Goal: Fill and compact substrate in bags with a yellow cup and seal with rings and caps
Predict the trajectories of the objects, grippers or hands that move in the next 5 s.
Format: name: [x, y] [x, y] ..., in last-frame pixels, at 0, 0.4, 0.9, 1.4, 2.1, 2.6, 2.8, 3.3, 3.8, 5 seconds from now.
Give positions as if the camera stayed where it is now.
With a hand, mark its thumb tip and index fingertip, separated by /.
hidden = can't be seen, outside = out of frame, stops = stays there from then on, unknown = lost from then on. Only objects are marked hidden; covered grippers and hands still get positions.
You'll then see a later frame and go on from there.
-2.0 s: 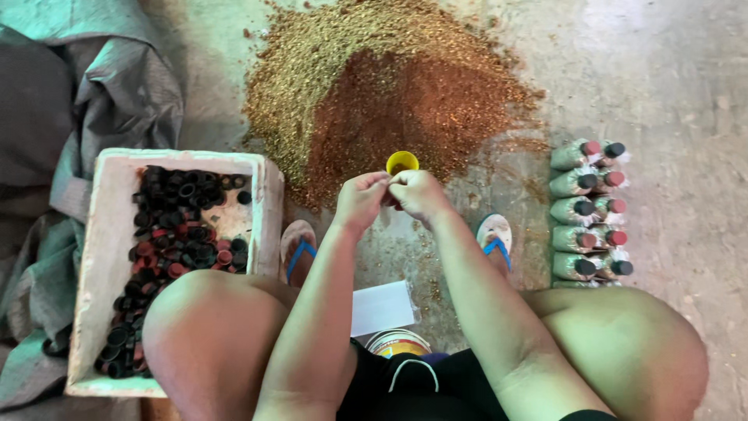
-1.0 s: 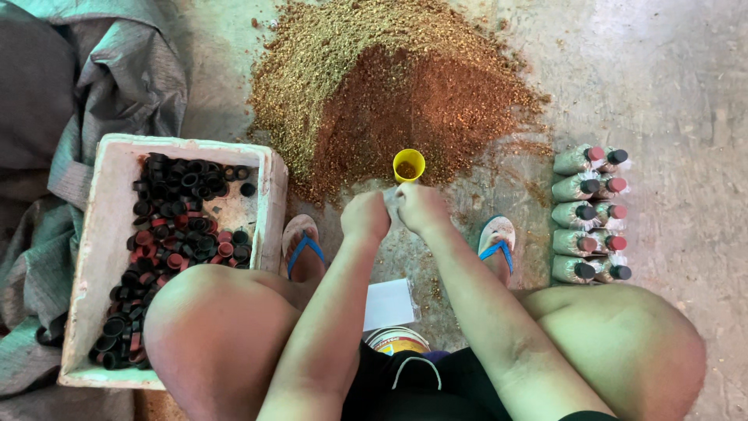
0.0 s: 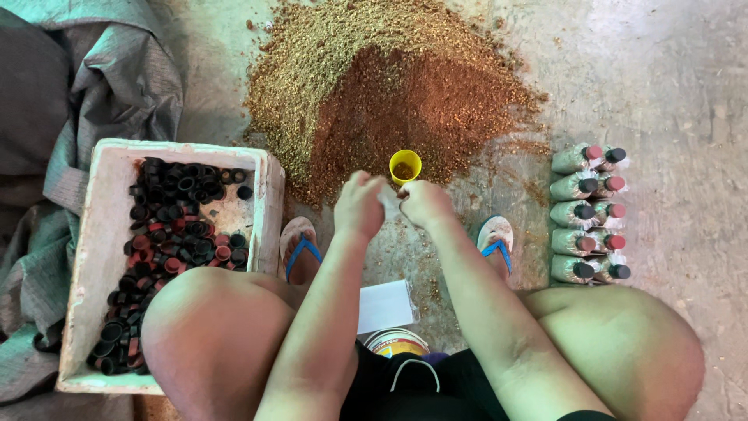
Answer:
yellow plastic cup: [404, 166] [404, 166] [404, 166] [404, 166] [367, 159] [384, 140] [383, 143] [381, 172] [390, 171] [398, 170]
clear plastic bag: [389, 201] [390, 199] [393, 212] [365, 193] [342, 166] [354, 174] [359, 174] [379, 186] hidden hidden
left hand: [373, 200]/[381, 186] [376, 193]/[371, 201] [380, 229]/[384, 232] [347, 197]/[352, 196] [329, 173]/[333, 165] [343, 177]/[348, 173] [348, 182]/[352, 175] [373, 183]/[380, 171] [388, 186]/[394, 181] [390, 185]/[398, 173]
right hand: [401, 202]/[397, 199] [392, 200]/[397, 188] [396, 208]/[398, 198] [395, 201]/[426, 169] [359, 176]/[381, 171] [377, 167]/[398, 139] [385, 172]/[393, 138] [403, 187]/[387, 159] [412, 179]/[396, 159] [408, 185]/[394, 153]

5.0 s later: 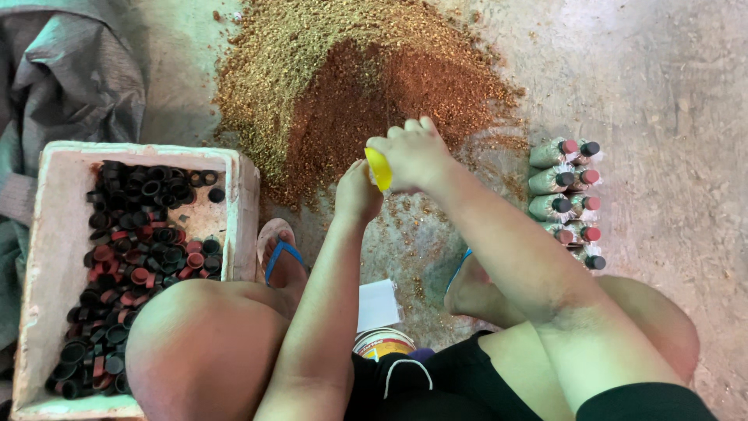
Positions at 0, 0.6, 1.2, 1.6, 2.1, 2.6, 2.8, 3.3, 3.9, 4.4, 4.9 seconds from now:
yellow plastic cup: [380, 168] [431, 226] [420, 152] [412, 151] [393, 180] [388, 181] [387, 183] [410, 194] [423, 188] stops
clear plastic bag: hidden [373, 190] [370, 171] [379, 175] [402, 205] [389, 199] [385, 197] [373, 192] [362, 199] [360, 202] [364, 191]
left hand: [372, 182]/[380, 170] [362, 180]/[364, 185] [362, 178]/[359, 163] [368, 179]/[373, 175] [383, 187]/[390, 182] [389, 182]/[391, 183] [386, 184]/[389, 184] [366, 199]/[370, 190] [355, 202]/[352, 189] [339, 204]/[339, 209] [339, 195]/[338, 201]
right hand: [390, 183]/[375, 149] [419, 225]/[438, 214] [406, 162]/[429, 143] [404, 172]/[410, 134] [411, 189]/[391, 167] [404, 183]/[390, 171] [405, 185]/[389, 173] [397, 213]/[414, 163] [403, 192]/[435, 166] [374, 200]/[381, 206] [378, 185]/[385, 193]

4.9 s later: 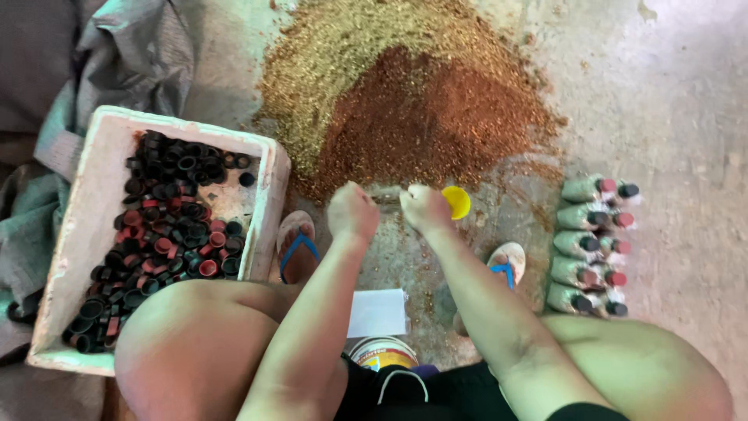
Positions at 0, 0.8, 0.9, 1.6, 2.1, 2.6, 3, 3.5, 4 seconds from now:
clear plastic bag: [389, 198] [385, 197] [388, 193] [390, 186] [379, 197] [372, 189] [371, 190] [373, 194] [365, 192]
left hand: [364, 198]/[362, 204] [401, 217]/[388, 186] [405, 215]/[390, 186] [406, 210]/[392, 169] [364, 213]/[355, 197] [321, 193]/[315, 192] [323, 195]/[316, 192] [295, 189]/[308, 192] [327, 202]/[331, 192]
right hand: [405, 195]/[410, 204] [396, 195]/[401, 207] [404, 200]/[408, 199] [388, 157]/[382, 165] [370, 169]/[393, 182] [370, 177]/[378, 189] [367, 181]/[373, 188] [367, 188]/[375, 191] [358, 186]/[364, 188]

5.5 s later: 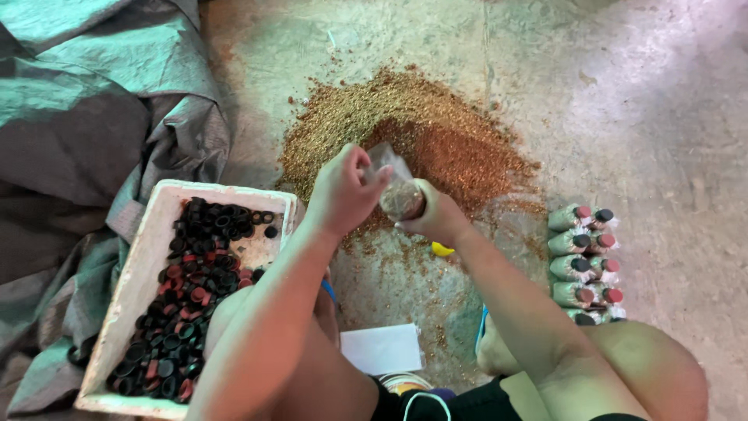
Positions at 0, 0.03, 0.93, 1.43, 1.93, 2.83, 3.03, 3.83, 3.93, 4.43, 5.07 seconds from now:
clear plastic bag: [397, 191] [397, 191] [390, 199] [374, 190] [371, 197] [375, 203] [371, 194] [375, 189] [376, 189] [382, 198] [377, 193]
left hand: [389, 169]/[372, 174] [390, 176]/[374, 176] [388, 160]/[368, 200] [352, 159]/[356, 172] [361, 180]/[364, 186] [369, 188]/[357, 194] [359, 173]/[342, 194] [348, 164]/[346, 193] [354, 168]/[352, 196] [366, 173]/[362, 202] [362, 171]/[355, 198]
right hand: [395, 229]/[405, 188] [394, 230]/[404, 189] [390, 227]/[400, 192] [378, 219]/[390, 187] [381, 220]/[384, 187] [381, 221]/[374, 193] [395, 198]/[382, 195] [403, 192]/[396, 197] [406, 191]/[399, 196] [406, 203]/[405, 212] [399, 199]/[399, 214]

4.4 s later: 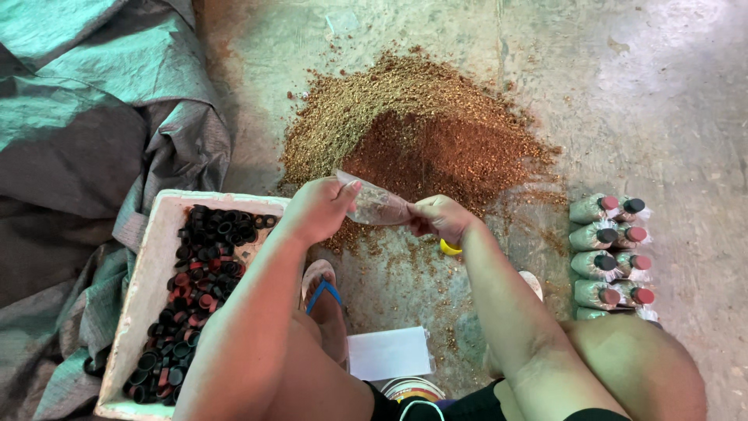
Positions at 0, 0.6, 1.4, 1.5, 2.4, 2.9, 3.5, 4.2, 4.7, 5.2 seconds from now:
left hand: [354, 183]/[353, 212] [350, 181]/[345, 209] [361, 189]/[347, 212] [358, 186]/[345, 211] [359, 179]/[355, 202] [361, 181]/[358, 213] [353, 172]/[358, 201] [349, 184]/[357, 196] [362, 193]/[356, 217] [365, 193]/[357, 215]
right hand: [406, 206]/[405, 216] [397, 204]/[398, 220] [402, 210]/[406, 229] [402, 209]/[406, 224] [410, 200]/[410, 212] [409, 211]/[394, 193] [407, 211]/[391, 188] [391, 221]/[382, 210] [391, 219]/[389, 228] [393, 225]/[392, 235]

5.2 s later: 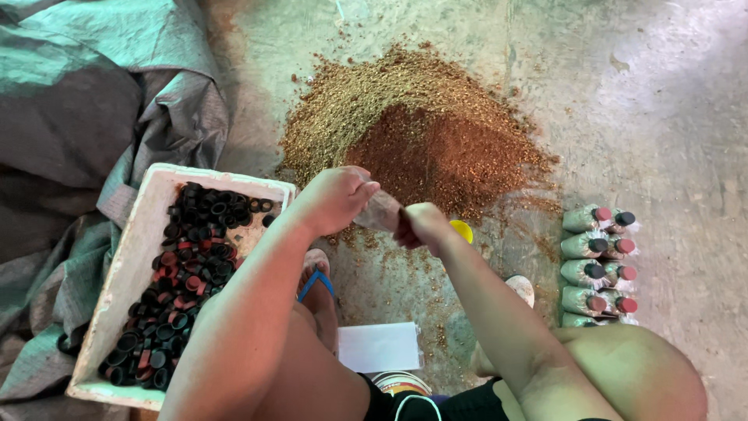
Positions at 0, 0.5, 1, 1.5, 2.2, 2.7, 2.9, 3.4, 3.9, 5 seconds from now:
clear plastic bag: [382, 212] [379, 210] [383, 213] [391, 220] [376, 195] [377, 199] [377, 199] [378, 195] [378, 201] [387, 194]
left hand: [376, 184]/[365, 205] [372, 180]/[365, 200] [383, 201]/[367, 220] [385, 225]/[394, 218] [364, 177]/[365, 176] [364, 182]/[368, 183] [367, 181]/[369, 183] [367, 178]/[364, 191] [370, 180]/[369, 192] [377, 171]/[384, 172]
right hand: [396, 219]/[393, 229] [390, 212]/[389, 227] [413, 200]/[391, 217] [399, 202]/[385, 198] [411, 192]/[386, 213] [406, 208]/[389, 229] [405, 210]/[389, 227] [400, 197]/[397, 218] [394, 204]/[397, 225] [414, 202]/[403, 188]

